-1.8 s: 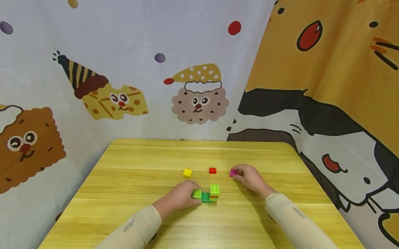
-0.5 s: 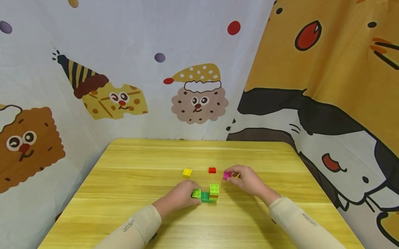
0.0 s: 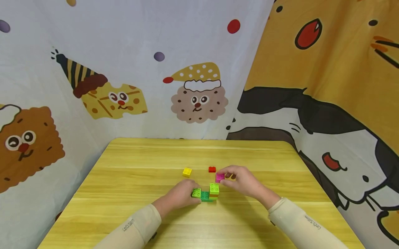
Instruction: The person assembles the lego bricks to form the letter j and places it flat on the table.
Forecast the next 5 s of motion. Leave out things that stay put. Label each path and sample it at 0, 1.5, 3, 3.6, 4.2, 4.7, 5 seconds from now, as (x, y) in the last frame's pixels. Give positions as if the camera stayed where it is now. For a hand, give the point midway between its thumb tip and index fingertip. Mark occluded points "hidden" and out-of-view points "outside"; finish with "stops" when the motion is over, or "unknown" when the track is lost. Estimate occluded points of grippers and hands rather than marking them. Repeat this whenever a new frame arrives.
magenta square lego brick: (220, 178) (214, 185) stops
right hand: (219, 180) (214, 187) (213, 187) (214, 188) (213, 185) stops

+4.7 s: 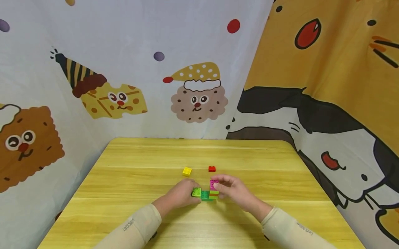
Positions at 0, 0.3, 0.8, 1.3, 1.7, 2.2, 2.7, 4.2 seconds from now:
right hand: (213, 183) (213, 182) (212, 183) (213, 183) (213, 184) (212, 183) (214, 180) (226, 172)

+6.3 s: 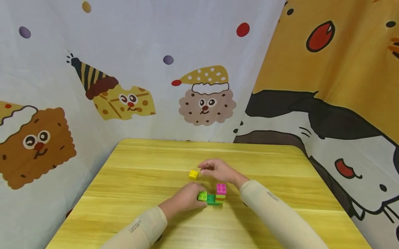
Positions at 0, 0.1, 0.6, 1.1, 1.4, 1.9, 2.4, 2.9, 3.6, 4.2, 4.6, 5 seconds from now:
yellow square lego brick: (194, 174) (194, 174) (194, 174) (193, 175) (194, 175) (202, 175) (208, 177) (213, 180) (224, 181) (233, 184) (236, 185) (237, 185)
right hand: (200, 170) (200, 171) (198, 176) (197, 177) (198, 177) (207, 179) (213, 182) (220, 184) (229, 187) (237, 189) stops

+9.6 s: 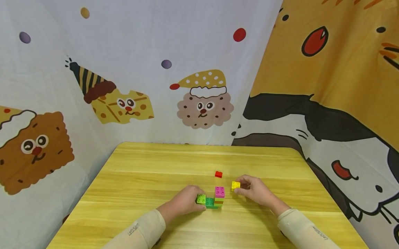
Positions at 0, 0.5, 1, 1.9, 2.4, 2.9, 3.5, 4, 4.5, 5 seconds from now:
yellow square lego brick: (236, 185) (236, 185) (235, 185) (232, 185) (232, 183) (232, 181) (226, 183) (222, 185) stops
right hand: (237, 188) (236, 187) (236, 187) (233, 187) (232, 186) (231, 183) (226, 184) (222, 187) stops

